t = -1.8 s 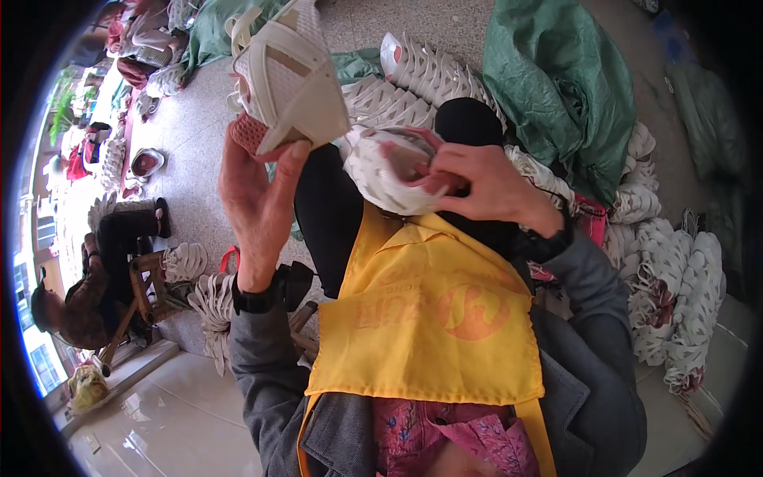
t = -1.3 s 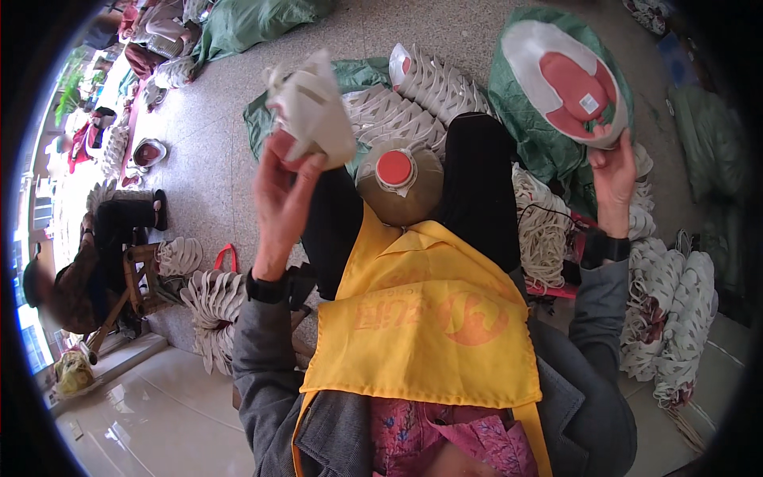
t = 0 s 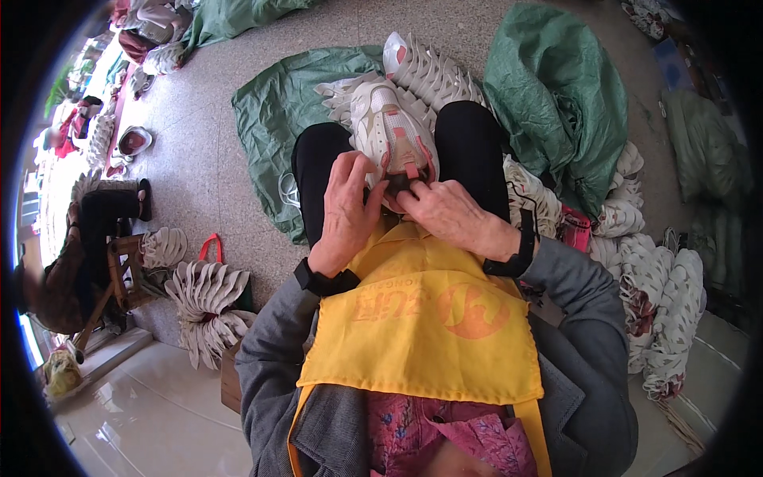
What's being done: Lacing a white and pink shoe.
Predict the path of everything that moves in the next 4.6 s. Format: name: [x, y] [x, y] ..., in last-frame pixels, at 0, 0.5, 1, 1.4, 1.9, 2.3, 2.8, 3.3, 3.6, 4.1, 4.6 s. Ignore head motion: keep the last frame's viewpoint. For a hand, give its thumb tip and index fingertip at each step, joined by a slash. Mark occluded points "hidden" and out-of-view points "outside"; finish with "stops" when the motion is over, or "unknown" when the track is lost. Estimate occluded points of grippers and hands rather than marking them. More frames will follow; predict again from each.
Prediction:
white shoelace: hidden hidden hidden hidden hidden [509, 184] [461, 132] [440, 166] [458, 155] [423, 172] [401, 160]
left hand: [381, 182]/[373, 165] [372, 183]/[370, 167] [367, 183]/[362, 173] [366, 185]/[361, 176] [367, 187]/[360, 180] [367, 187]/[359, 180] [391, 175]/[393, 159] [388, 185]/[380, 191] [367, 179]/[359, 184] [403, 182]/[397, 186] [382, 153]/[369, 149]
right hand: [413, 209]/[413, 199] [415, 217]/[397, 203] [512, 212]/[509, 203] [501, 214]/[500, 208] [483, 191]/[483, 189] [511, 170]/[508, 173] [453, 166]/[451, 161] [507, 148]/[504, 146] [548, 141]/[547, 140] [441, 171]/[427, 151] [417, 159]/[422, 152]

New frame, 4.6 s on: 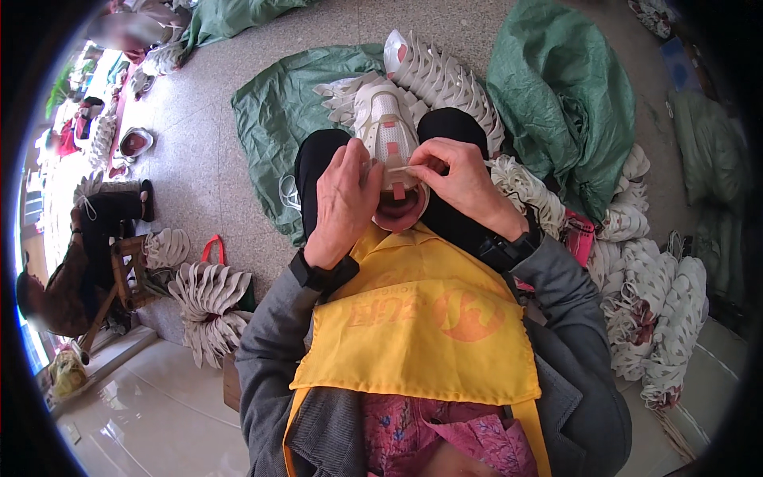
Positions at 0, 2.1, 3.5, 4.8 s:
white shoelace: [397, 169] [395, 133] [388, 133] [384, 131]
left hand: [377, 163]/[364, 160] [387, 135]/[369, 133] [385, 135]/[370, 132] [376, 134]/[372, 128]
right hand: [414, 169]/[419, 161] [409, 133]/[416, 131] [400, 125]/[402, 122] [392, 130]/[395, 123]

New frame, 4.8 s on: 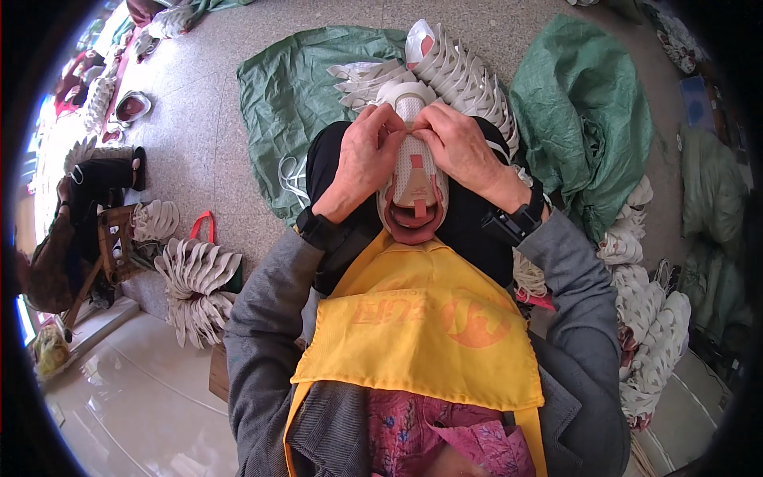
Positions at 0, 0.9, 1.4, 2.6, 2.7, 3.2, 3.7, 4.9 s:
left hand: [399, 132]/[397, 125] [357, 144]/[348, 127] [338, 137]/[331, 135] [171, 197]/[168, 199] [162, 197]/[159, 199] [146, 204]/[143, 207] [132, 209]/[129, 210] [282, 228]/[280, 233]
right hand: [418, 131]/[422, 124] [449, 135]/[441, 123] [467, 138]/[466, 134] [624, 215]/[622, 209] [631, 221]/[629, 215] [650, 229]/[648, 221] [655, 242]/[655, 236] [560, 186]/[549, 183]

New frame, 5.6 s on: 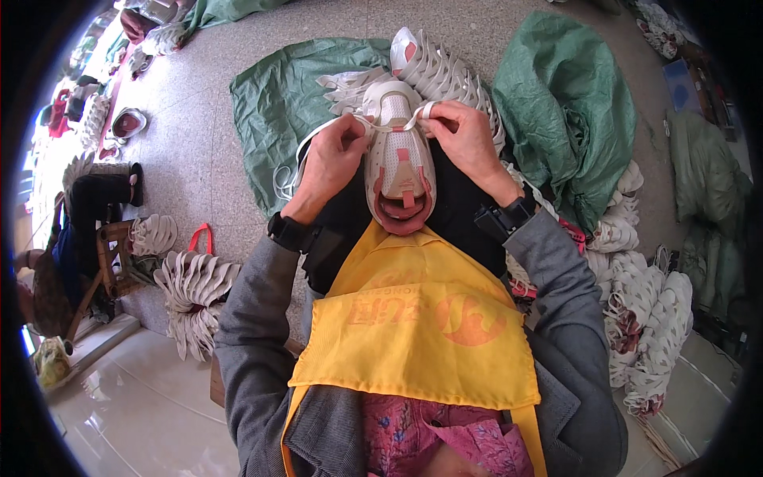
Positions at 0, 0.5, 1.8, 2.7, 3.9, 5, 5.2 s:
left hand: [363, 138]/[358, 139] [371, 131]/[368, 135] [380, 126]/[372, 123] [396, 133]/[378, 124] [399, 137]/[380, 121] [380, 142]/[381, 127] [379, 142]/[379, 127]
right hand: [427, 118]/[422, 112] [424, 119]/[419, 117] [416, 128]/[420, 121] [420, 142]/[425, 137] [422, 145]/[419, 139] [393, 138]/[395, 131] [393, 135]/[397, 135]

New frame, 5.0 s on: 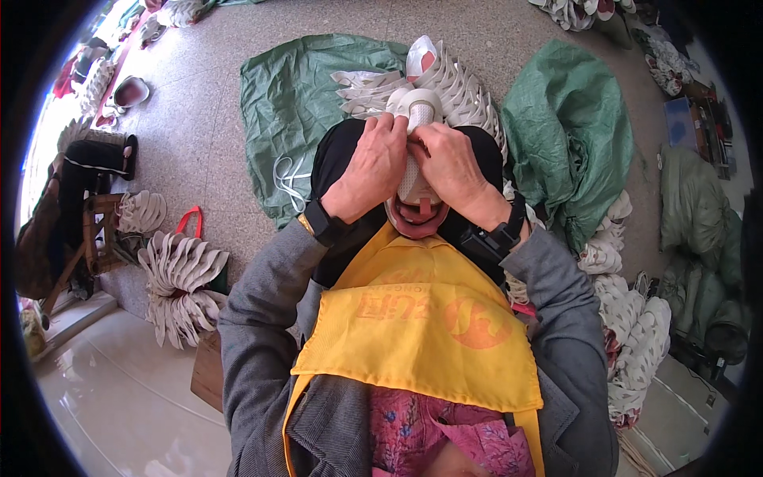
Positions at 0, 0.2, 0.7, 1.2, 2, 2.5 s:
white shoelace: [411, 134] [411, 135] [410, 129] [434, 176] [450, 125] [444, 125]
left hand: [401, 145]/[404, 131] [398, 145]/[402, 131] [402, 135]/[402, 123] [400, 136]/[398, 125] [446, 125]/[448, 132] [440, 124]/[439, 135]
right hand: [413, 143]/[416, 137] [414, 141]/[417, 141] [416, 135]/[419, 136] [469, 212]/[481, 217] [469, 100]/[460, 100] [452, 116]/[444, 109]

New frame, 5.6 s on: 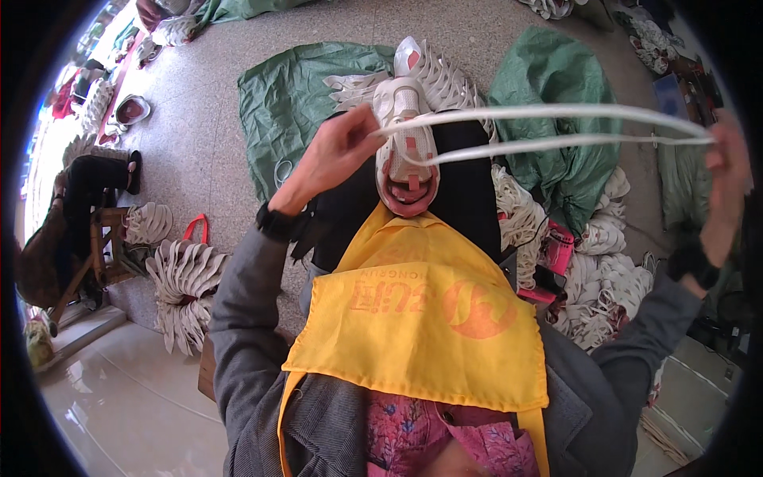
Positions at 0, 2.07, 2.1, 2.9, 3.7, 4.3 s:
white shoelace: [525, 125] [403, 133] stops
left hand: [381, 139]/[371, 139] [388, 125]/[383, 125] [388, 125]/[382, 125] [394, 121]/[388, 130] [394, 121]/[385, 129] [395, 130]/[389, 125]

